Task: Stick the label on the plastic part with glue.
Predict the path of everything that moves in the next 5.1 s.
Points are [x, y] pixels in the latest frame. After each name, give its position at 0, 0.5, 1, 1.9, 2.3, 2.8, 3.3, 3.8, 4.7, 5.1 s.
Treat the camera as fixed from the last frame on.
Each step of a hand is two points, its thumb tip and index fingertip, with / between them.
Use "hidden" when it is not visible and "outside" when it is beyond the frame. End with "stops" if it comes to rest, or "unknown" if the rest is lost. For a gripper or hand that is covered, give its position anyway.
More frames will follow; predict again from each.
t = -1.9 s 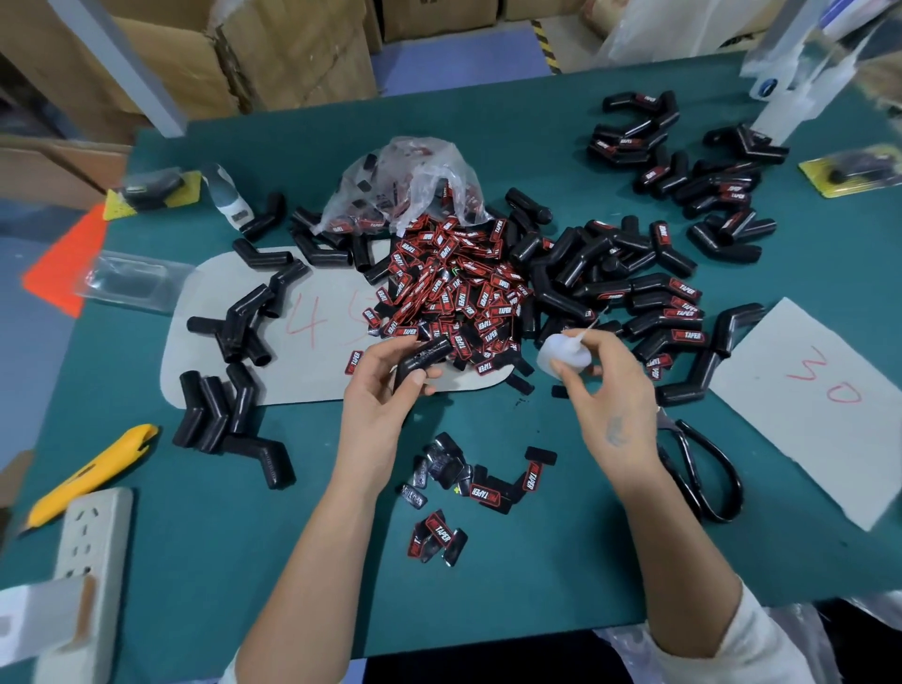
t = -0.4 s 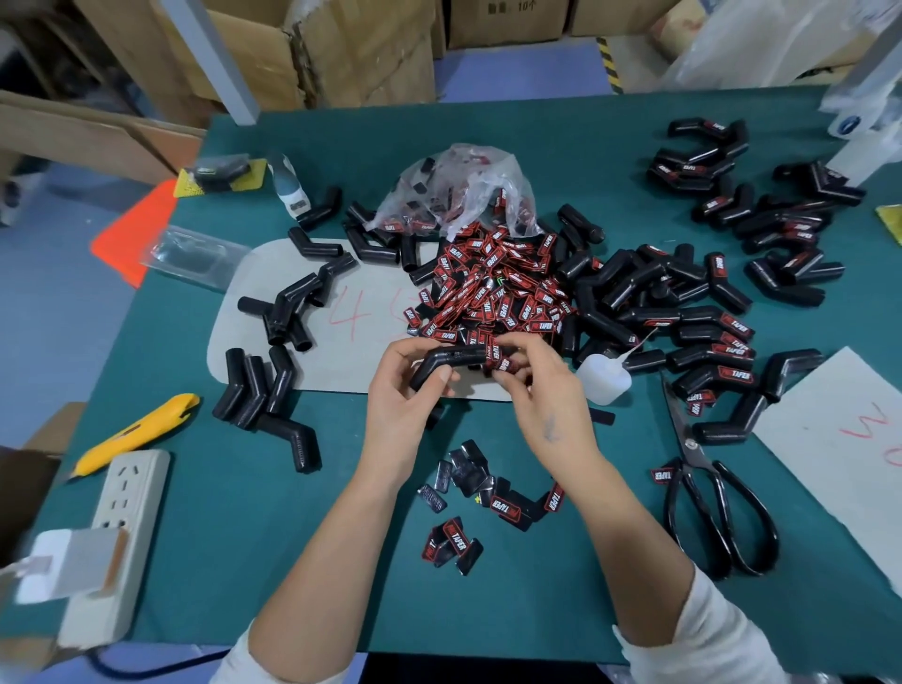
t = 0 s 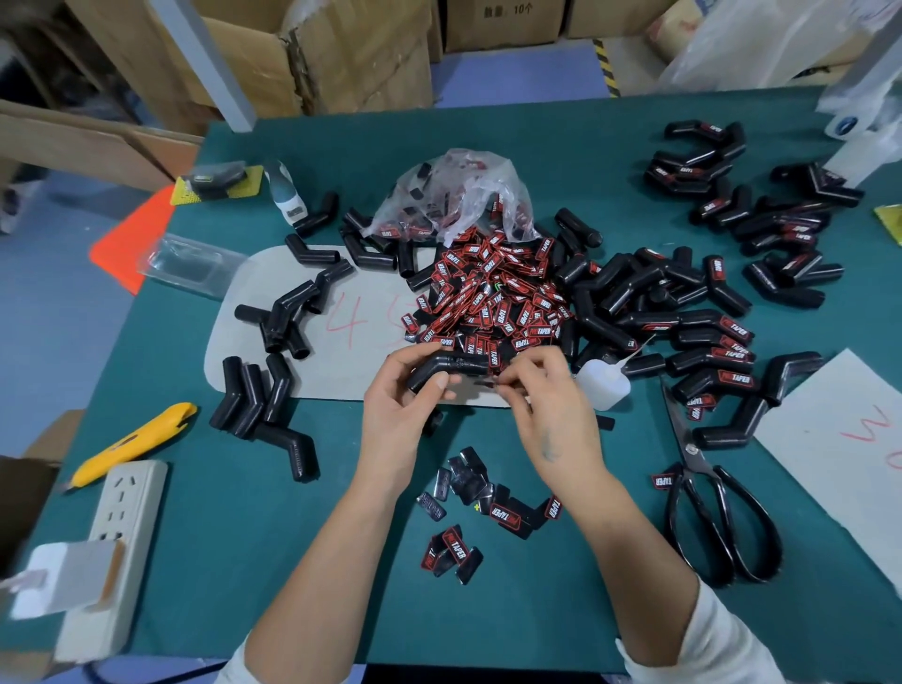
black angled plastic part: [443, 362] [445, 365] [446, 363] [460, 376] stops
left hand: [444, 376]/[439, 346] [443, 372]/[440, 345] [445, 368]/[430, 334] [457, 378]/[447, 329] stops
right hand: [506, 384]/[506, 384] [530, 407]/[513, 383] [500, 372]/[500, 368] [482, 396]/[488, 391] [479, 398]/[488, 393] [481, 394]/[489, 391] stops

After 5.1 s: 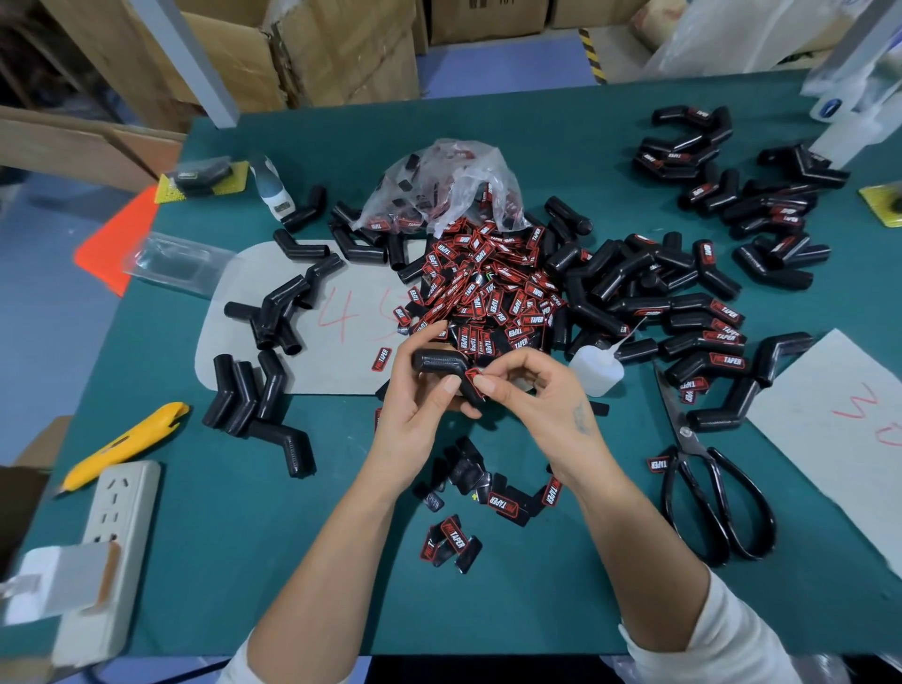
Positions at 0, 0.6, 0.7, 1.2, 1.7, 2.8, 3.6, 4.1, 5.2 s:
black angled plastic part: [457, 365] [456, 365] [457, 365] [457, 365] [457, 365] [458, 366] [434, 354] [445, 362] [449, 365]
small red and black label: [474, 382] [471, 382] [471, 382] [472, 381] [471, 381] [471, 378] [457, 363] [469, 368] [472, 369]
left hand: [455, 366]/[438, 321] [455, 366]/[438, 322] [455, 366]/[438, 322] [454, 367]/[438, 323] [454, 367]/[438, 323] [462, 372]/[442, 324] [441, 361]/[418, 324] [452, 366]/[444, 345] [458, 370]/[449, 353]

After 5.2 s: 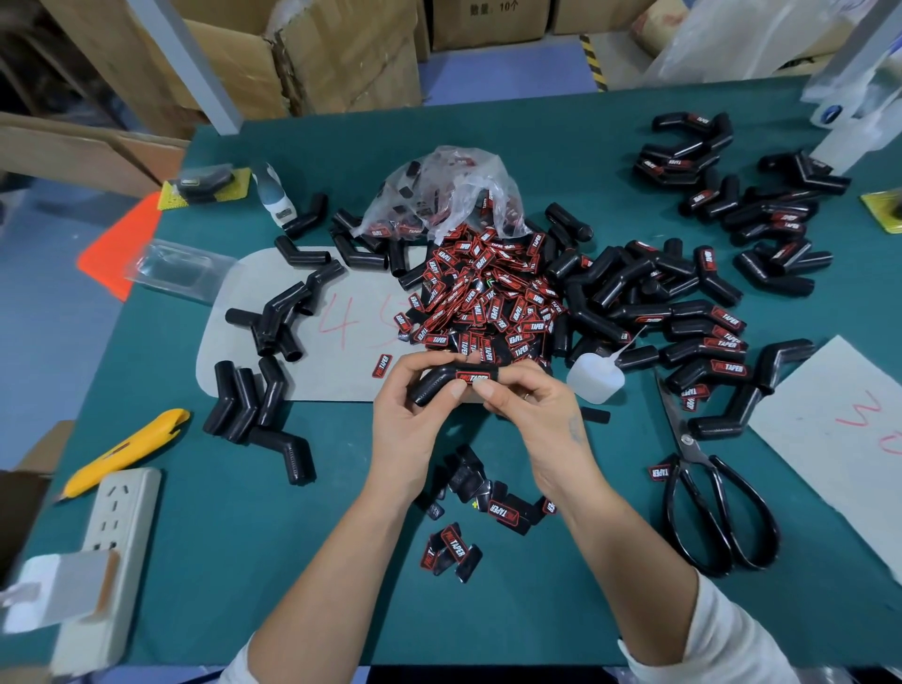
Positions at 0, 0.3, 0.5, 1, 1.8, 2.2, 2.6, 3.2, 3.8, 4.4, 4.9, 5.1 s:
left hand: [458, 378]/[449, 360] [459, 378]/[449, 360] [458, 377]/[449, 359] [464, 380]/[456, 358] [461, 387]/[445, 375] [458, 384]/[447, 376] [456, 383]/[464, 378] stops

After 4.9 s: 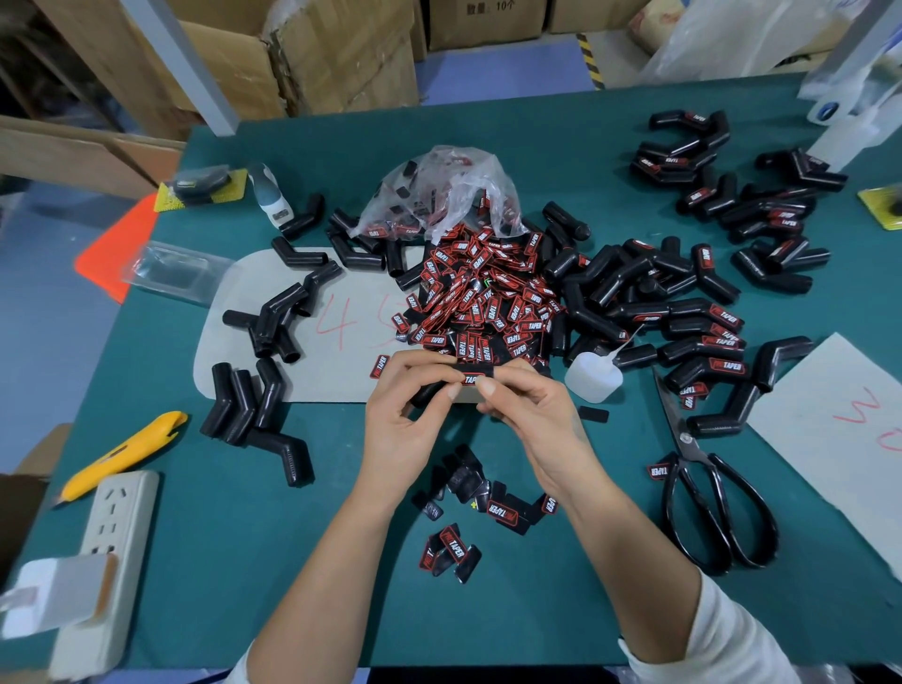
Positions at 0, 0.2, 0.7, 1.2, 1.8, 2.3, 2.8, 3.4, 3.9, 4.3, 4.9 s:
left hand: [453, 384]/[460, 373] [453, 382]/[460, 371] [451, 381]/[461, 371] [453, 381]/[462, 369] [453, 378]/[460, 364] [452, 383]/[462, 368] [451, 387]/[466, 371] [453, 380]/[459, 367] [452, 381]/[460, 366] [452, 381]/[456, 368] [450, 383]/[436, 359]

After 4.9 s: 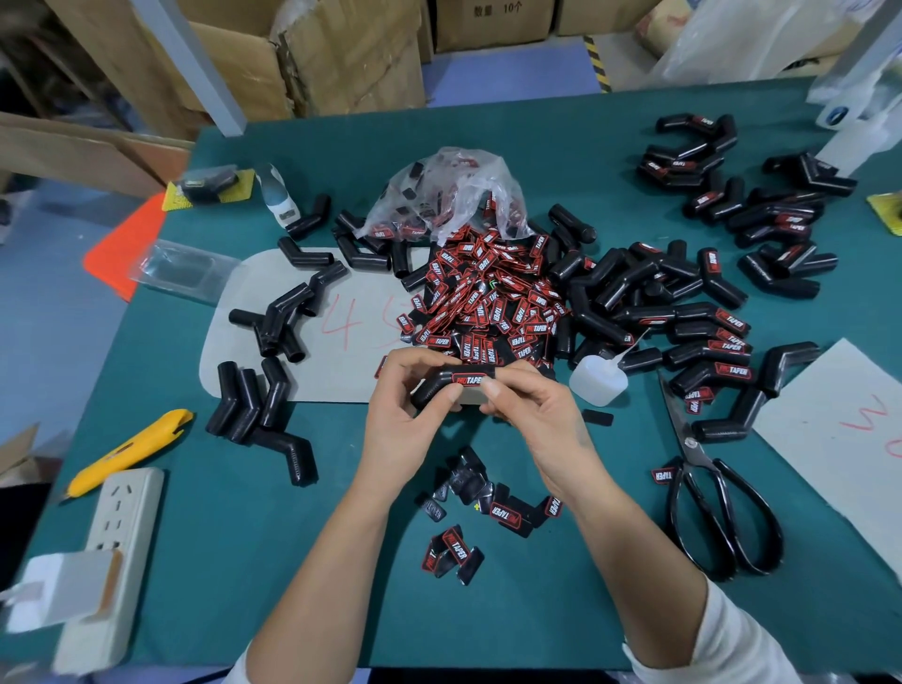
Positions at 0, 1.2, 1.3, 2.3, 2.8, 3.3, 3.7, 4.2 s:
left hand: [454, 385]/[441, 360] [464, 390]/[481, 371] [466, 390]/[482, 372] [466, 389]/[485, 370] [465, 389]/[484, 370] [465, 389]/[484, 370] [464, 392]/[484, 372] [466, 388]/[460, 339]
right hand: [485, 384]/[470, 380] [478, 392]/[482, 389] [482, 392]/[487, 389] [482, 395]/[486, 389] [481, 396]/[484, 387] [484, 394]/[486, 389] [481, 395]/[486, 390] [477, 399]/[477, 383]

